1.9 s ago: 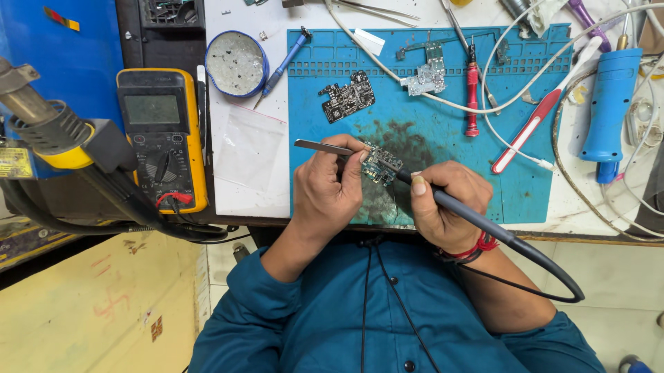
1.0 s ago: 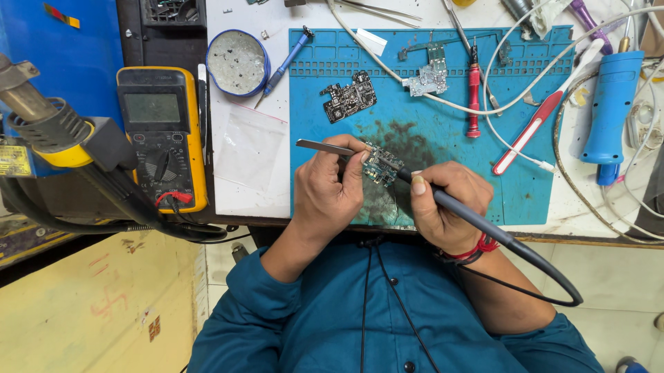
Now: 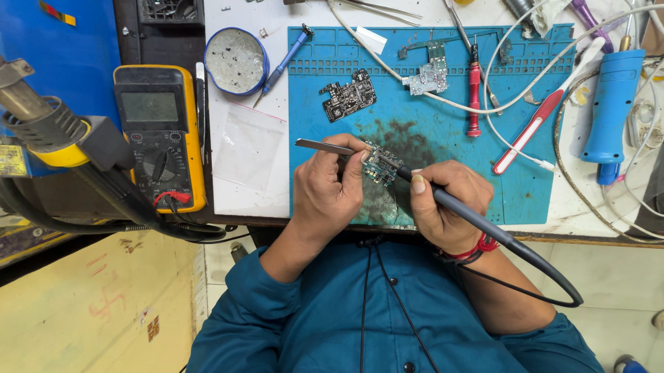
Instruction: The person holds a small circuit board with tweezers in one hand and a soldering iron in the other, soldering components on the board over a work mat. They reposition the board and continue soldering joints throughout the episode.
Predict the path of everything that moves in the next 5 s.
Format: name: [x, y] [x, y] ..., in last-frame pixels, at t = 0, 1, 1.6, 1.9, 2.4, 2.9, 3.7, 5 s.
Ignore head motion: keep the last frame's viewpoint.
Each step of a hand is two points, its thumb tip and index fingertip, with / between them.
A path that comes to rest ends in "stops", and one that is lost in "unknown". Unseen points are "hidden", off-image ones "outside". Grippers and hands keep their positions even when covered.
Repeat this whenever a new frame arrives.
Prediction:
dark grey soldering iron: [453, 204] [430, 203] [457, 212] [452, 212] [451, 212] [451, 211] [452, 210] [451, 205]
right hand: [415, 174]/[425, 178] [395, 176]/[407, 157] [419, 182]/[428, 178] [411, 181]/[421, 182] [409, 181]/[421, 181] [410, 179]/[420, 182] stops

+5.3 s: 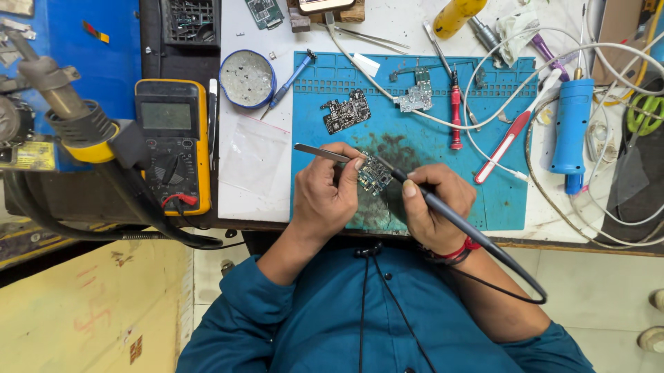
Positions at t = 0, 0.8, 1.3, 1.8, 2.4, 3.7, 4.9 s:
dark grey soldering iron: [442, 209] [413, 208] [433, 208] [443, 212] [440, 214] stops
right hand: [409, 181]/[415, 176] [387, 178]/[395, 156] [395, 176]/[408, 161] [410, 183]/[413, 187] [404, 185]/[409, 189] stops

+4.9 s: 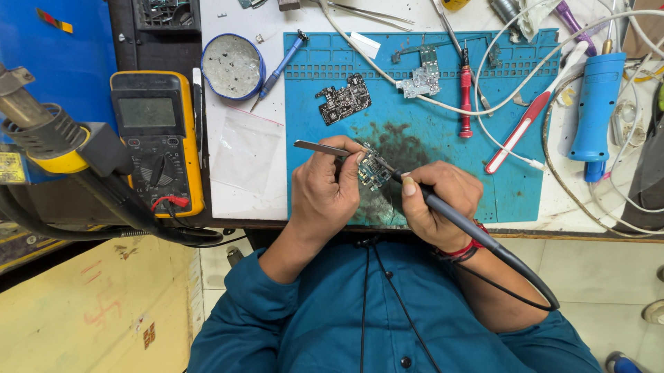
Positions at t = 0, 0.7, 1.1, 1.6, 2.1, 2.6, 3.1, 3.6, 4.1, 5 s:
right hand: [406, 178]/[413, 180] [398, 175]/[421, 162] [408, 181]/[415, 183] [400, 181]/[410, 182] stops

